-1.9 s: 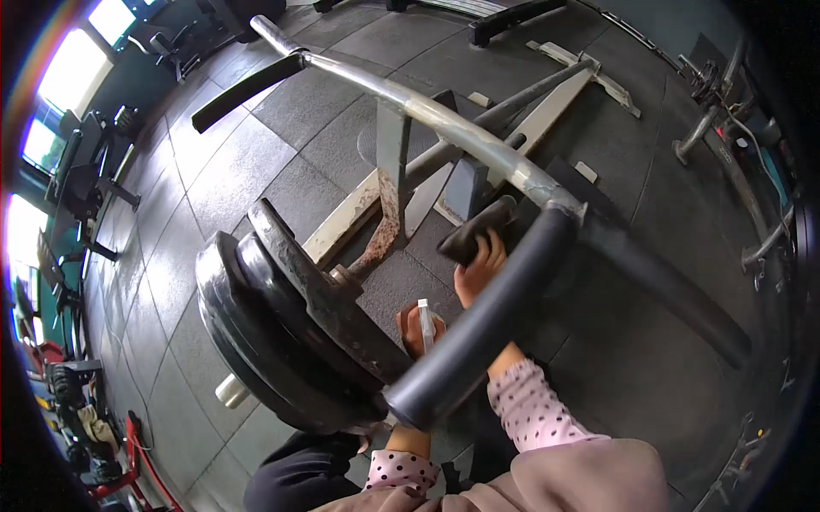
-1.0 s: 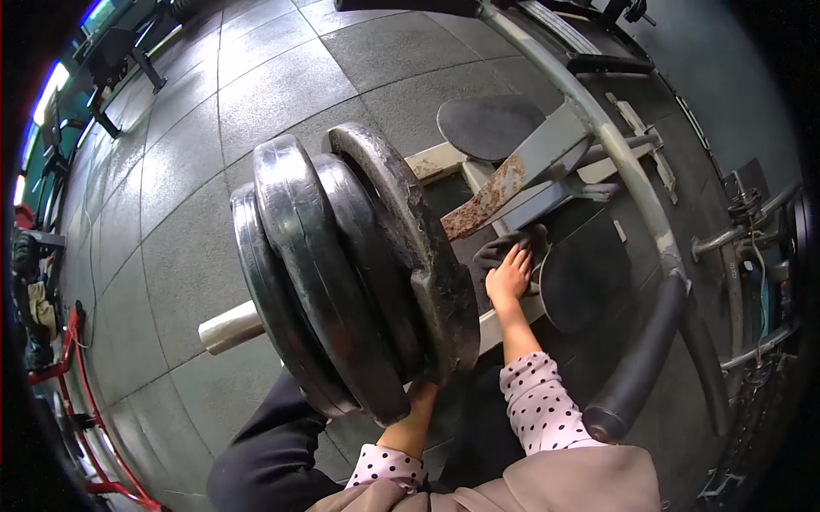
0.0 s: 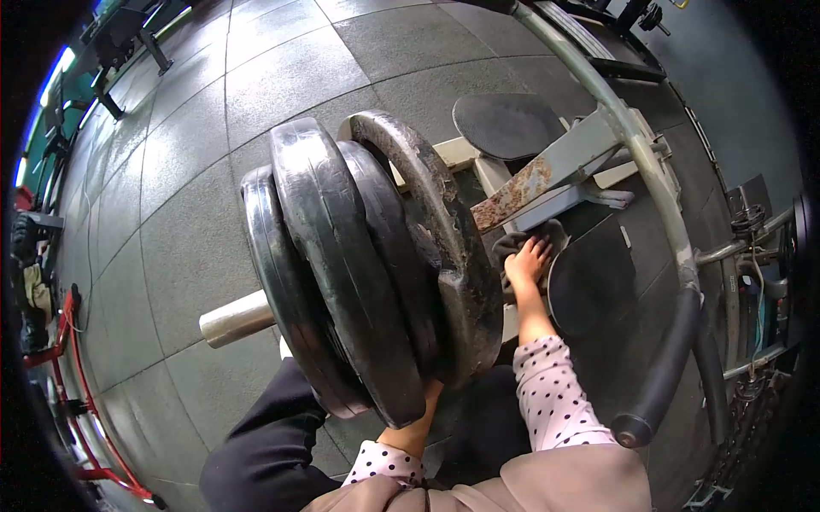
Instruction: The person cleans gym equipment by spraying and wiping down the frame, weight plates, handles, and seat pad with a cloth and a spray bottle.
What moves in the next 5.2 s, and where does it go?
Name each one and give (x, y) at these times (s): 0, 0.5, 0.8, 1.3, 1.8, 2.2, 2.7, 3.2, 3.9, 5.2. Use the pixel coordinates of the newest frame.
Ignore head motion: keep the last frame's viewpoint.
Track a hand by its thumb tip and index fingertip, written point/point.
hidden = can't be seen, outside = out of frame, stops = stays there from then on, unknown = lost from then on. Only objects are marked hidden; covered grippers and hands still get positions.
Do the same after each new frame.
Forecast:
gray-brown cleaning cloth: (525, 246) (523, 254) (520, 279) (526, 244) (523, 258) (527, 252) (525, 251) (518, 268) (528, 259) hidden
right hand: (515, 255)/(536, 236) (508, 277)/(515, 252) (519, 304)/(534, 277) (511, 249)/(538, 231) (514, 273)/(535, 250) (529, 257)/(551, 243) (527, 252)/(546, 237) (511, 286)/(534, 262) (516, 275)/(537, 251) (458, 338)/(476, 320)

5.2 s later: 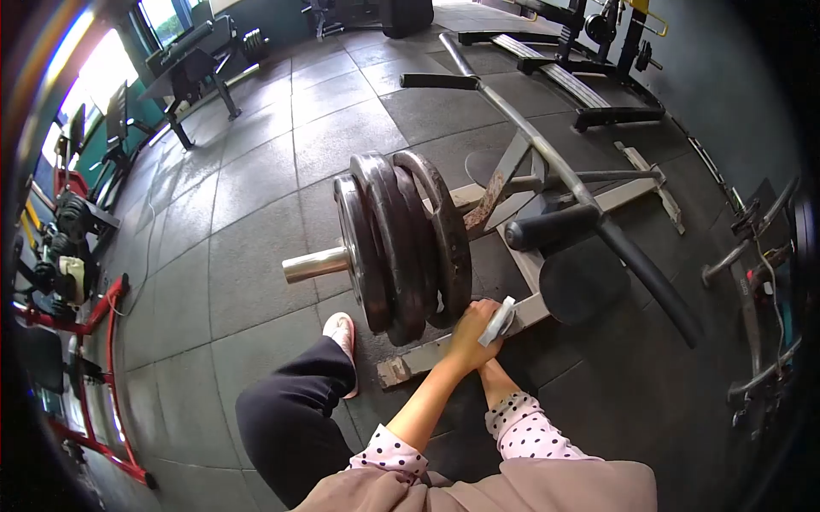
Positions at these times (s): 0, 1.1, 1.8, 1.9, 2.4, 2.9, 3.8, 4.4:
gray-brown cleaning cloth: hidden hidden (559, 287) (560, 289) (530, 212) (531, 210) (521, 222) (519, 211)
spray bottle with white trigger and yellow liquid: (496, 326) (509, 310) (502, 270) (501, 271) (508, 282) (515, 293) stops
left hand: (498, 332)/(501, 310) (520, 297)/(515, 281) (510, 275)/(505, 259) (510, 275)/(506, 258) (516, 286)/(515, 265) (522, 297)/(523, 272) stops
right hand: (468, 326)/(483, 312) (490, 317)/(500, 318) (603, 308)/(595, 292) (595, 303)/(590, 289) (502, 228)/(514, 211) (508, 224)/(508, 210) (499, 235)/(498, 228) (504, 230)/(497, 209)

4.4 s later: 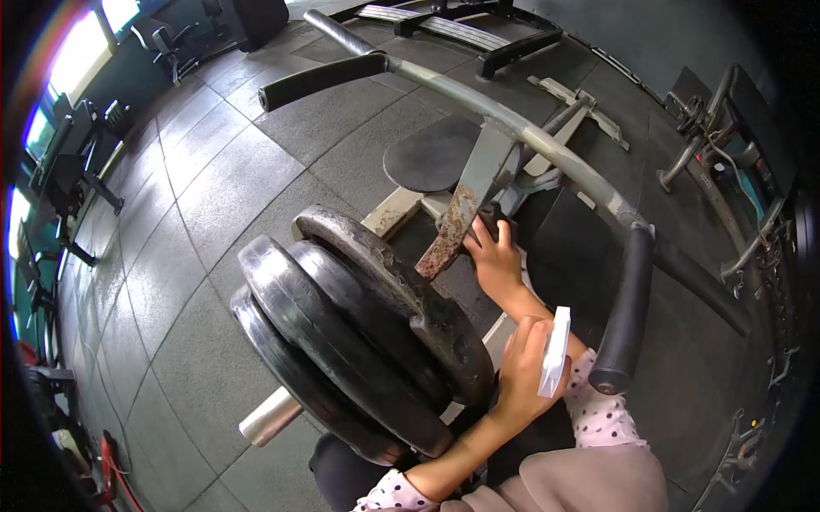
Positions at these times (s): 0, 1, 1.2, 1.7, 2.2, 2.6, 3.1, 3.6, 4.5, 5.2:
gray-brown cleaning cloth: (491, 220) (573, 304) (568, 271) (484, 175) (531, 235) (498, 234) (507, 202) (494, 232) (485, 251) (503, 202)
spray bottle with white trigger and yellow liquid: (553, 355) (535, 340) (532, 336) (532, 338) (536, 340) stops
left hand: (561, 356)/(556, 325) (546, 338)/(537, 312) (545, 335)/(535, 312) (545, 330)/(535, 307) (548, 333)/(539, 311) (547, 333)/(539, 312) (549, 336)/(541, 312) (549, 334)/(542, 310) (558, 338)/(542, 315) (549, 341)/(542, 312)
right hand: (479, 250)/(462, 228) (593, 304)/(587, 287) (588, 273)/(594, 249) (486, 186)/(488, 180) (551, 240)/(540, 213) (504, 207)/(490, 186) (520, 217)/(508, 190) (503, 223)/(488, 198) (508, 228)/(492, 224) (502, 224)/(498, 199)

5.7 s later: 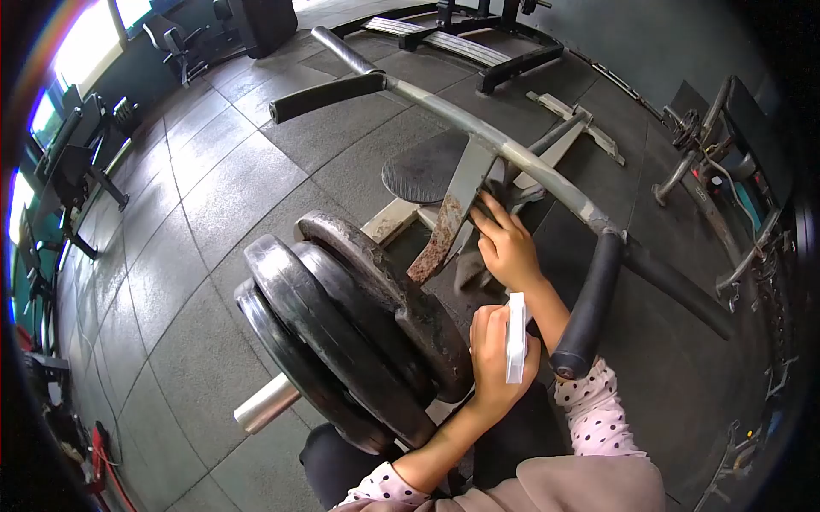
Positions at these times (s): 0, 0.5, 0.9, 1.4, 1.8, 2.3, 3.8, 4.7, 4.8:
gray-brown cleaning cloth: (482, 233) (489, 286) (532, 305) (489, 144) (451, 233) (473, 232) (496, 194) (488, 241) (540, 380)
spray bottle with white trigger and yellow liquid: (516, 340) (518, 339) (504, 337) (497, 347) (509, 342) (513, 343) (516, 344) (504, 364) (497, 373)
left hand: (526, 338)/(519, 310) (530, 336)/(522, 310) (521, 329)/(507, 309) (512, 329)/(498, 305) (520, 339)/(510, 315) (521, 340)/(514, 313) (526, 339)/(520, 308) (523, 357)/(518, 329) (515, 366)/(508, 338)
right hand: (486, 232)/(471, 204) (504, 296)/(487, 267) (539, 328)/(544, 297) (497, 181)/(473, 147) (447, 285)/(422, 273) (482, 211)/(486, 194) (495, 188)/(506, 177) (502, 269)/(496, 246) (529, 332)/(526, 304)

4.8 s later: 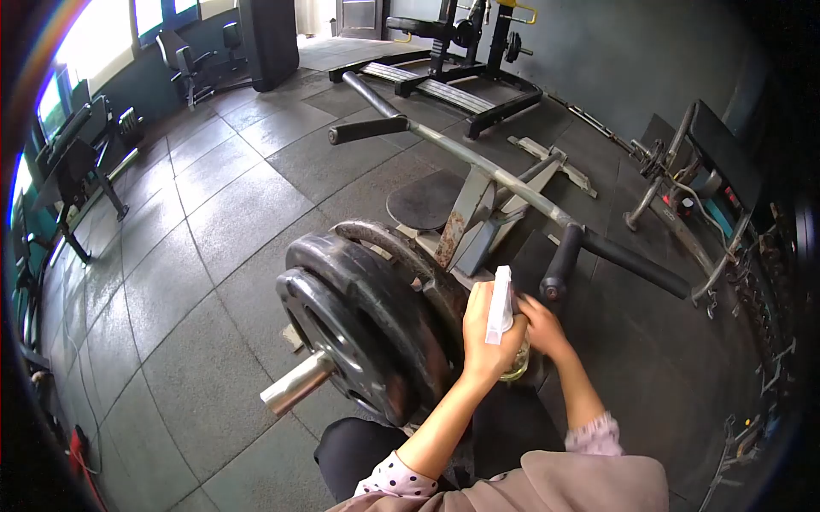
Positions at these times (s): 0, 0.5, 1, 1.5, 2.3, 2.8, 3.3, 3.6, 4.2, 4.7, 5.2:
gray-brown cleaning cloth: (533, 361) (625, 343) (635, 414) (676, 457) outside hidden (278, 377) (281, 373) (300, 382) (287, 376) (282, 379)
spray bottle with white trigger and yellow liquid: (504, 323) (485, 324) (497, 353) outside (215, 447) (194, 458) (123, 373) (119, 326) (149, 314) (157, 324) (157, 359)
left hand: (516, 316)/(509, 293) (494, 311)/(475, 282) (504, 345)/(489, 310) outside/(467, 497) (233, 452)/(229, 427) (212, 464)/(218, 430) (130, 381)/(137, 363) (122, 334)/(130, 319) (157, 323)/(167, 306) (163, 332)/(173, 313) (166, 371)/(177, 349)
right hand: (520, 321)/(515, 299) (672, 306)/(635, 292) (626, 417)/(594, 410) (697, 463)/(682, 442) outside unknown

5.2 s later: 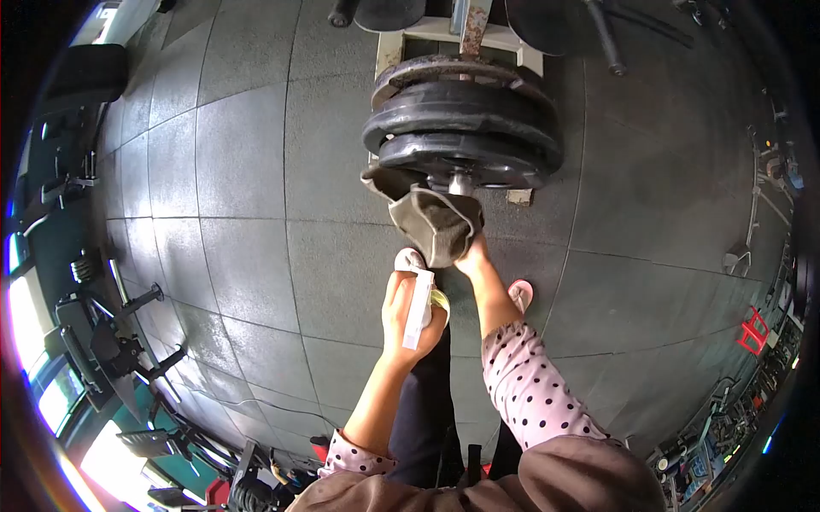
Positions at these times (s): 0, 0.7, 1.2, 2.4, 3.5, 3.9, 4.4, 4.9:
gray-brown cleaning cloth: (433, 220) (549, 205) (576, 113) outside (355, 26) (312, 52) outside outside
spray bottle with white trigger and yellow liquid: (423, 308) (285, 277) (260, 132) (198, 67) (196, 59) (208, 30) (231, 43) (282, 58)
left hand: (433, 305)/(431, 284) (305, 280)/(290, 245) (276, 110)/(264, 80) (208, 70)/(216, 42) (205, 63)/(216, 36) (221, 34)/(235, 7) (245, 43)/(255, 17) (291, 60)/(300, 33)
right hand: (474, 211)/(451, 207) (618, 225)/(574, 206) (641, 121)/(604, 117) (317, 9)/outside outside/(395, 6) (358, 1)/(353, 29) outside outside

